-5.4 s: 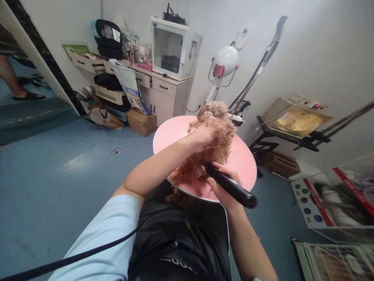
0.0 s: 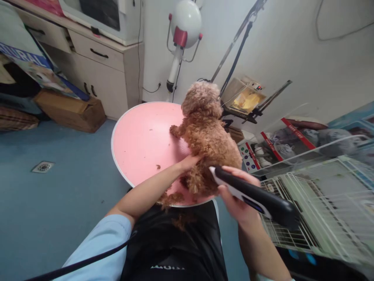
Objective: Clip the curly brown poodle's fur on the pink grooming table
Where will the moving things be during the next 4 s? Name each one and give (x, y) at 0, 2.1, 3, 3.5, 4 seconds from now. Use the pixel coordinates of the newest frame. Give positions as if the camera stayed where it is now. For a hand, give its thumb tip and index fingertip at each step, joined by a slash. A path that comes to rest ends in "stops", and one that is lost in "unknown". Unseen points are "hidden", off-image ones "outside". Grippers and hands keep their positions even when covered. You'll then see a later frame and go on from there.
black electric hair clipper: (254, 197) (240, 216) (226, 190) (219, 190) (226, 193)
right hand: (213, 183)/(222, 168) (219, 201)/(232, 194) (209, 190)/(215, 179) (204, 185)/(213, 173) (207, 187)/(215, 175)

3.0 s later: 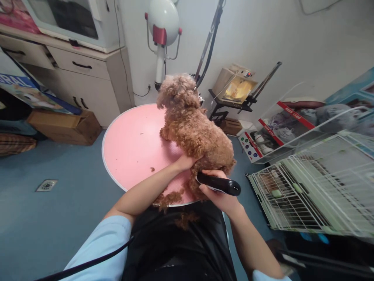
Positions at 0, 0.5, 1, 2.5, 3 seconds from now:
black electric hair clipper: (219, 183) (211, 185) (219, 186) (241, 173) (241, 179)
right hand: (202, 186)/(206, 174) (197, 181)/(203, 168) (199, 183)/(206, 170) (224, 176)/(231, 166) (224, 179)/(229, 170)

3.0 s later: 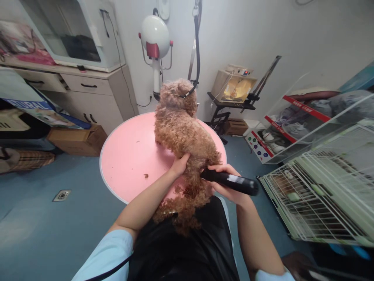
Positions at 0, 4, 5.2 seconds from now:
black electric hair clipper: (230, 181) (209, 156) (179, 187)
curly brown poodle: (185, 137) (170, 144) (161, 145)
left hand: (190, 150)/(191, 150) (149, 182)/(162, 171) (149, 178)/(152, 176)
right hand: (212, 182)/(217, 172) (199, 169)/(196, 159) (175, 203)/(179, 186)

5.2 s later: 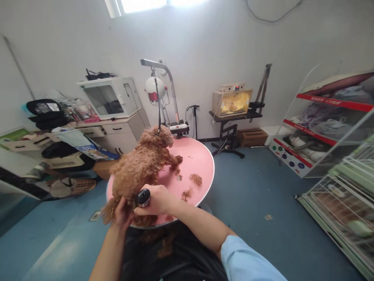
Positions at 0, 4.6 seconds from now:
black electric hair clipper: (143, 199) (159, 172)
right hand: (136, 212)/(142, 198) (150, 178)/(152, 170)

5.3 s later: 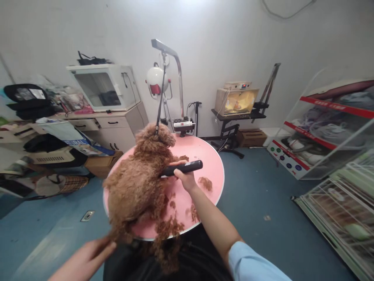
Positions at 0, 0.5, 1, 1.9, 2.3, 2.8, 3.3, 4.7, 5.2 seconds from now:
black electric hair clipper: (181, 169) (182, 164) (175, 158) (171, 168) (170, 168) (181, 151) (164, 156) (172, 165) (176, 163)
right hand: (172, 171)/(171, 166) (172, 166)/(170, 162) (169, 162)/(169, 159) (165, 168)/(166, 164) (164, 170)/(165, 165) (170, 152)/(171, 155) (160, 156)/(162, 160) (165, 167)/(167, 162) (169, 165)/(171, 161)

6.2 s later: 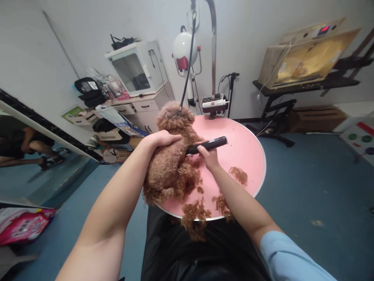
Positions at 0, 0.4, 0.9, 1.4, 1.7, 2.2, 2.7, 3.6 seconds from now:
black electric hair clipper: (207, 146) (201, 147) (201, 130) (202, 143) (205, 126) (202, 142) (211, 149) (197, 159)
right hand: (198, 147)/(199, 145) (197, 148)/(200, 146) (192, 133)/(195, 134) (196, 142)/(197, 140) (198, 132)/(200, 128) (196, 142)/(198, 140) (197, 151)/(203, 147) (186, 165)/(188, 155)

